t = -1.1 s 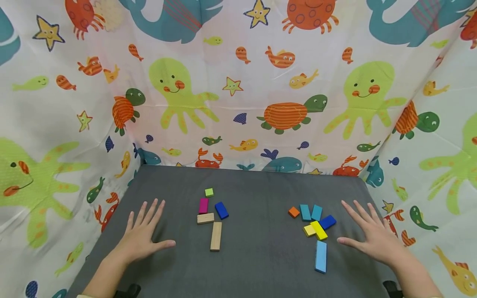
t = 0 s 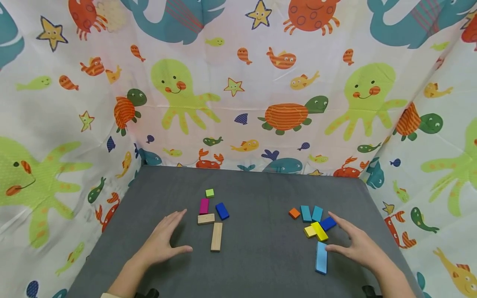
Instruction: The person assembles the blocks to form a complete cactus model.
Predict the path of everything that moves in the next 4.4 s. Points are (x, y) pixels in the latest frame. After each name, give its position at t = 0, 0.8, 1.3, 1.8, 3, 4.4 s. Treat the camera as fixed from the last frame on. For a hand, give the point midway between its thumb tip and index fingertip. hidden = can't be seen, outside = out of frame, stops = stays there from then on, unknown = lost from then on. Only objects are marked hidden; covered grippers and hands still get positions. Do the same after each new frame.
long natural wood block: (217, 237) (217, 237) (217, 237) (217, 237) (228, 240) (261, 254)
left hand: (193, 227) (209, 232) (216, 234) (218, 235) (231, 238) (264, 253)
right hand: (325, 228) (319, 239) (317, 247) (316, 251) stops

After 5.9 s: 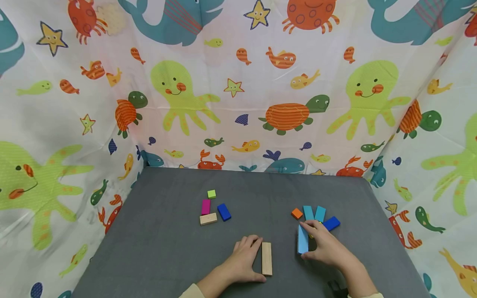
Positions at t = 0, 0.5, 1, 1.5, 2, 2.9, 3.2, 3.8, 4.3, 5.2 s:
long light blue block: (303, 240) (290, 231) (277, 226) (269, 225) (266, 227) stops
left hand: (268, 257) (268, 258) (267, 259) (267, 258) (268, 258) (269, 258) (269, 248) (275, 246) (275, 245) unknown
right hand: (300, 238) (289, 228) (277, 223) (269, 223) (266, 226) (266, 224) (267, 220) (286, 209) (294, 210) (294, 217)

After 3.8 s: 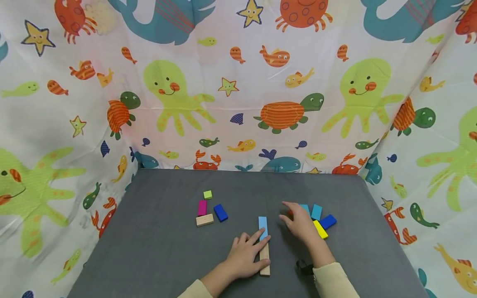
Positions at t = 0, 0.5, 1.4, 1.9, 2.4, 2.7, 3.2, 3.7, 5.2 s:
small orange cube: (293, 212) (293, 213) (290, 216) (288, 215) (282, 206) (276, 207) (268, 206) (262, 209) (263, 213)
right hand: (282, 209) (291, 209) (291, 216) (287, 214) (281, 206) (276, 206) (268, 205) (263, 208) (264, 205)

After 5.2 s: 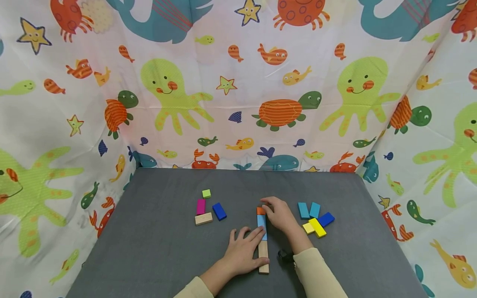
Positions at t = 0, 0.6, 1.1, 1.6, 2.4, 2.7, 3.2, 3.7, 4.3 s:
long yellow block: (317, 228) (317, 228) (317, 228) (317, 227) (317, 225) (318, 227) (317, 226) (318, 218) (301, 211)
right hand: (263, 203) (272, 202) (282, 204) (294, 209) (316, 225) (317, 227) (319, 227) (318, 219) (301, 211)

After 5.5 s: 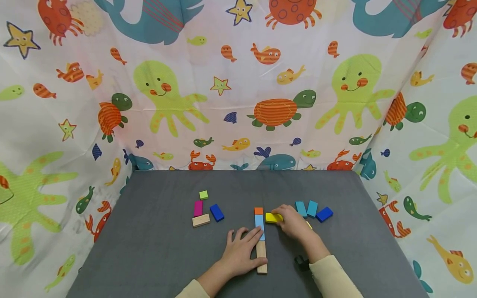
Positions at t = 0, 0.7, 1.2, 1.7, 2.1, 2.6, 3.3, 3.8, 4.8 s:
dark blue block: (324, 214) (324, 214) (324, 214) (324, 214) (324, 214) (324, 214) (323, 213) (325, 213) (300, 202)
right hand: (276, 217) (272, 219) (277, 209) (291, 206) (302, 204) (315, 207) (324, 211) (325, 211) (301, 200)

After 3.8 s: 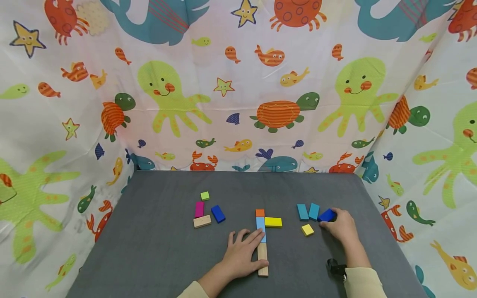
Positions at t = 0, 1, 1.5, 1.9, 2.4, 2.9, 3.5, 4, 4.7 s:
dark blue block: (327, 216) (302, 204) (293, 203) (286, 203) (281, 206) (278, 208) stops
right hand: (327, 214) (303, 203) (294, 201) (287, 202) (281, 205) (279, 206) stops

